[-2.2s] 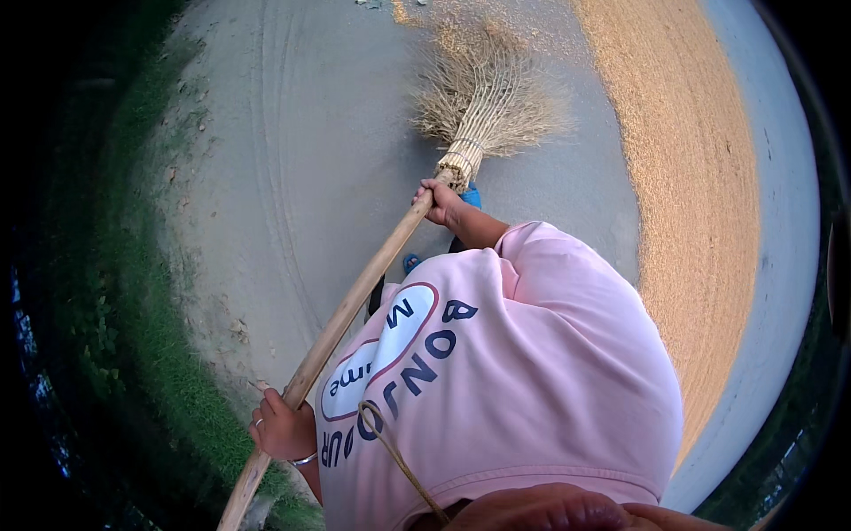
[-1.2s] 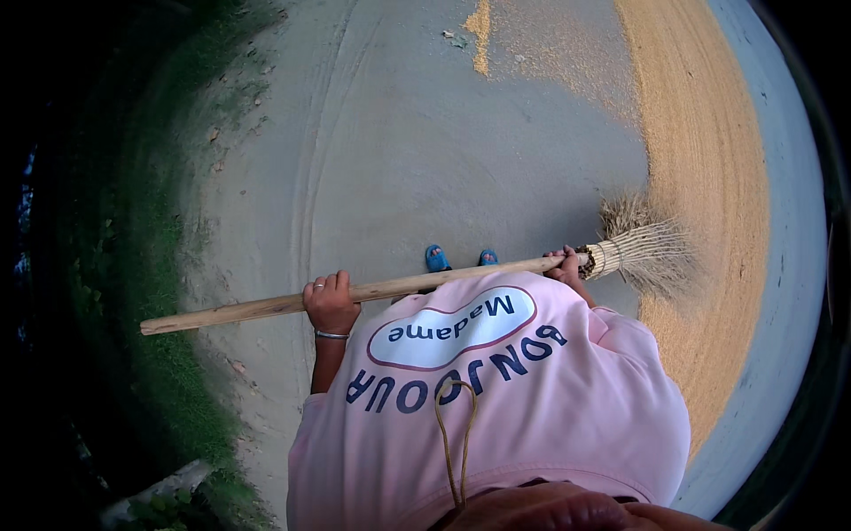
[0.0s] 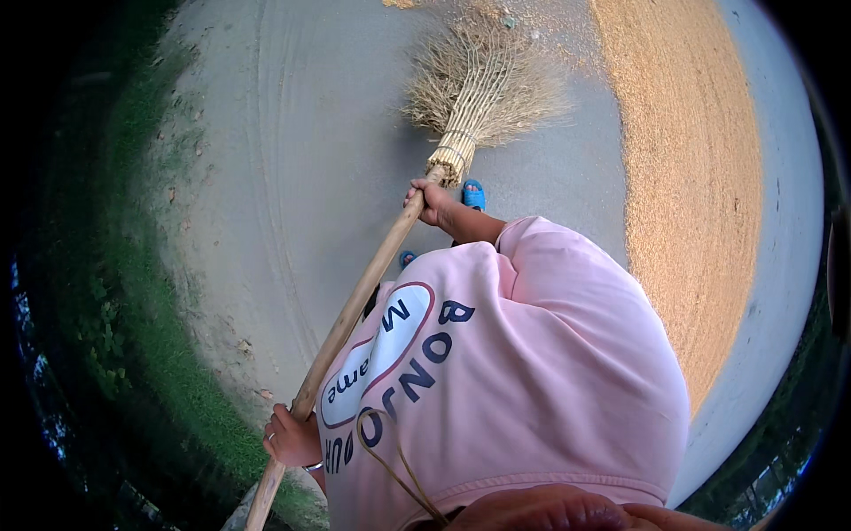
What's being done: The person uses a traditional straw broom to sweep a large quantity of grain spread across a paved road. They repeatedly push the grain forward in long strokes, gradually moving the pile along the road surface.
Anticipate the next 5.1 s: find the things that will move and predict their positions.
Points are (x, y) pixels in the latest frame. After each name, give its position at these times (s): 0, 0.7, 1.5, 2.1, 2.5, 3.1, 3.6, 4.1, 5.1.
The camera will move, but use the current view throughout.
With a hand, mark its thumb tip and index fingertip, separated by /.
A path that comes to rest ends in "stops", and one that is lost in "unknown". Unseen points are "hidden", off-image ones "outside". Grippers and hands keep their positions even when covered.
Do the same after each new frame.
straw broom with wooden handle: (451, 159) (572, 209) (429, 174) (505, 214) (604, 264) (386, 364) (481, 340) (634, 267) (410, 15)
loose yellow grain: (512, 27) outside stops
left hand: (290, 409)/(289, 413) (270, 334)/(264, 332) (292, 411)/(291, 419) (303, 406)/(301, 413) (329, 372)/(326, 373) outside (268, 473)/(264, 476) (288, 276)/(281, 254) (246, 329)/(235, 329)
right hand: (415, 181)/(416, 185) (528, 190)/(527, 197) (392, 194)/(393, 199) (457, 222)/(456, 223) (553, 227)/(553, 229) (368, 319)/(370, 324) (451, 272)/(447, 279) (592, 201)/(585, 203) (392, 71)/(394, 73)

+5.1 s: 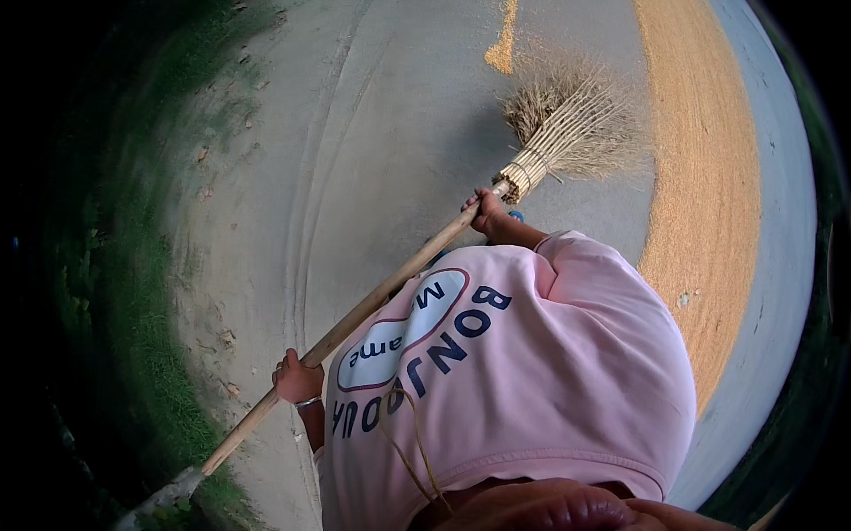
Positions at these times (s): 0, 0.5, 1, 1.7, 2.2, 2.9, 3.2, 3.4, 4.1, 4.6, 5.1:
straw broom with wooden handle: (521, 175) (409, 134) (611, 3) outside (574, 93) (474, 17) outside outside (651, 62) (545, 5) outside
loose yellow grain: (501, 53) (501, 53) outside outside outside outside outside outside stops
left hand: (303, 360)/(297, 360) (345, 424)/(332, 442) outside outside (353, 243)/(346, 233) (372, 197)/(358, 195) outside outside outside (381, 77)/(379, 65) (405, 41)/(398, 29)
right hand: (479, 192)/(479, 195) (375, 173)/(378, 177) (566, 31)/(566, 35) outside (529, 112)/(528, 115) (434, 60)/(434, 61) outside outside (622, 91)/(621, 92) (511, 32)/(511, 33) (441, 8)/(441, 10)

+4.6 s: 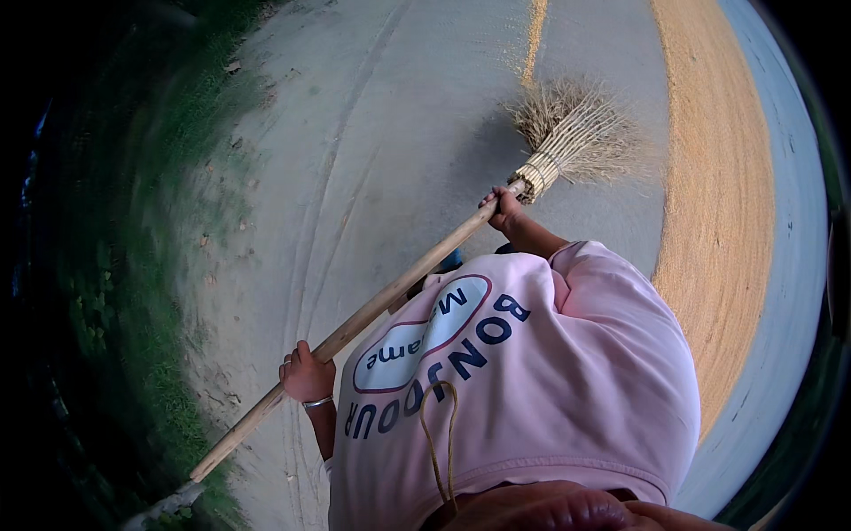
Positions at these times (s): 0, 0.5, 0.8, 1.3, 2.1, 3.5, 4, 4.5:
straw broom with wooden handle: (535, 178) (443, 126) (520, 138) (675, 229) (549, 508) (546, 516) (600, 497) (564, 490)
loose yellow grain: (535, 37) (535, 37) (578, 38) outside stops
left hand: (317, 357)/(310, 355) (315, 396)/(304, 402) (292, 334)/(286, 332) (474, 136)/(479, 126) outside (352, 523)/(351, 527) (405, 527)/(406, 530) outside
right hand: (492, 188)/(492, 191) (406, 157)/(406, 160) (468, 161)/(468, 163) (627, 231)/(627, 233) (529, 451)/(528, 454) (533, 472)/(532, 474) (588, 442)/(587, 447) (539, 437)/(539, 441)

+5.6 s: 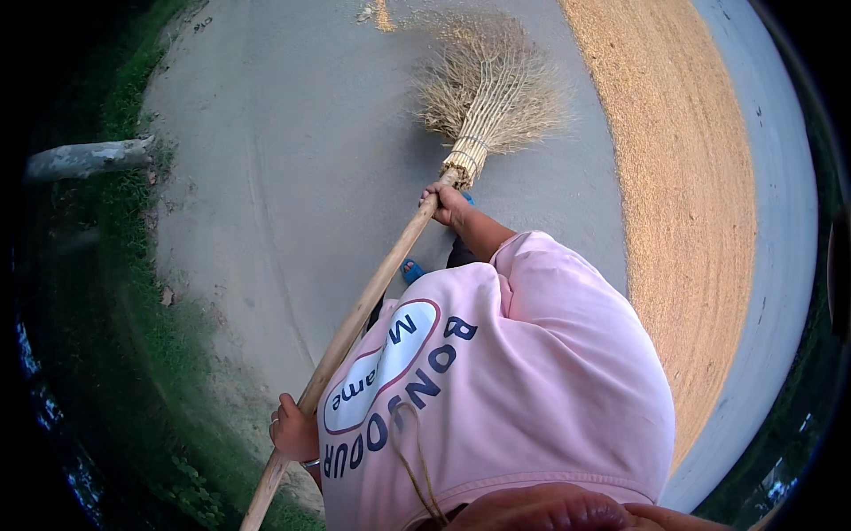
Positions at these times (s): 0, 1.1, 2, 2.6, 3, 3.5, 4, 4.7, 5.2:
straw broom with wooden handle: (464, 163) (592, 187) (370, 182) (544, 169) (590, 216) (548, 131) (411, 115) outside (493, 71)
loose yellow grain: (445, 21) outside stops
left hand: (308, 401)/(290, 408) (365, 309)/(361, 304) (395, 470)/(386, 482) (301, 320)/(303, 321) (342, 281)/(339, 274) (351, 264)/(346, 262) (372, 384)/(361, 387) (83, 195)/(70, 185) (423, 143)/(422, 139)
right hand: (427, 188)/(429, 188) (555, 185)/(556, 190) (355, 221)/(358, 221) (507, 178)/(507, 181) (553, 213)/(555, 216) (509, 139)/(510, 141) (388, 151)/(389, 152) (272, 27)/(274, 29) (487, 84)/(488, 85)

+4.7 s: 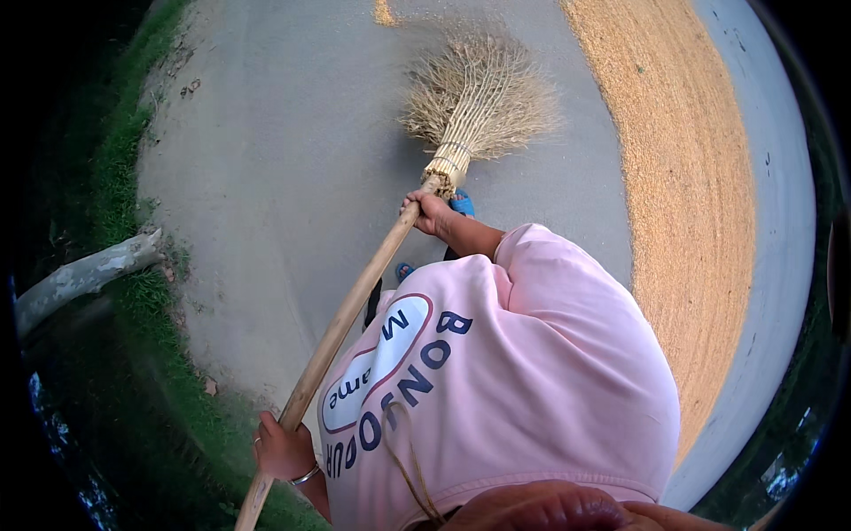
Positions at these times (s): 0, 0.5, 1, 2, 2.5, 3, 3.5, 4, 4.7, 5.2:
straw broom with wooden handle: (447, 169) (545, 238) (578, 486) (591, 493) (691, 419) (731, 387) (698, 409) (672, 375) (773, 263) (792, 263)
left hand: (288, 422)/(278, 420) (462, 276)/(463, 274) (529, 515)/(530, 515) (582, 527)/(582, 528) (668, 462)/(670, 462) (713, 413)/(714, 412) (653, 465)/(655, 466) (646, 451)/(647, 454) (776, 287)/(777, 286) (790, 263)/(792, 262)
right hand: (413, 195)/(413, 196) (534, 233)/(535, 234) (570, 471)/(570, 472) (576, 489)/(576, 489) (680, 415)/(679, 415) (721, 380)/(721, 381) (683, 400)/(682, 401) (651, 377)/(651, 377) (760, 258)/(760, 258) (781, 257)/(781, 258)

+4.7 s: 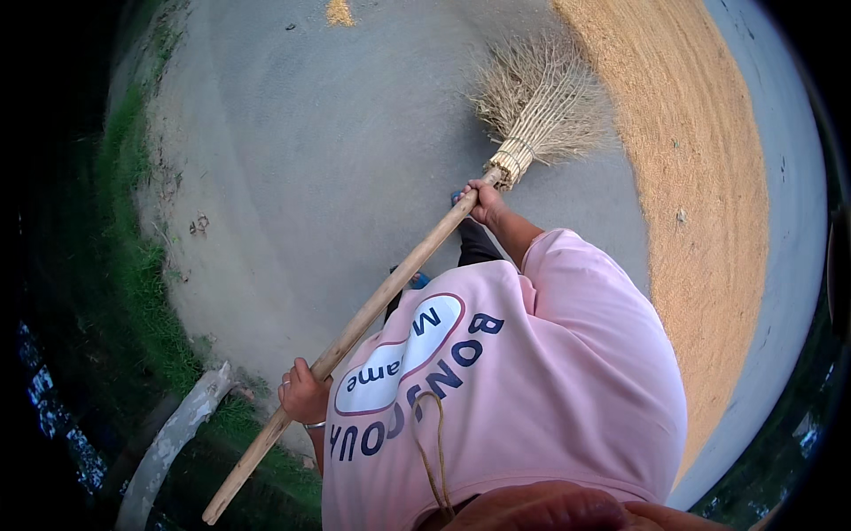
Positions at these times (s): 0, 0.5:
straw broom with wooden handle: (508, 163) (659, 76)
left hand: (320, 362)/(313, 361) (300, 206)/(289, 196)
right hand: (470, 177)/(470, 180) (596, 96)/(596, 100)

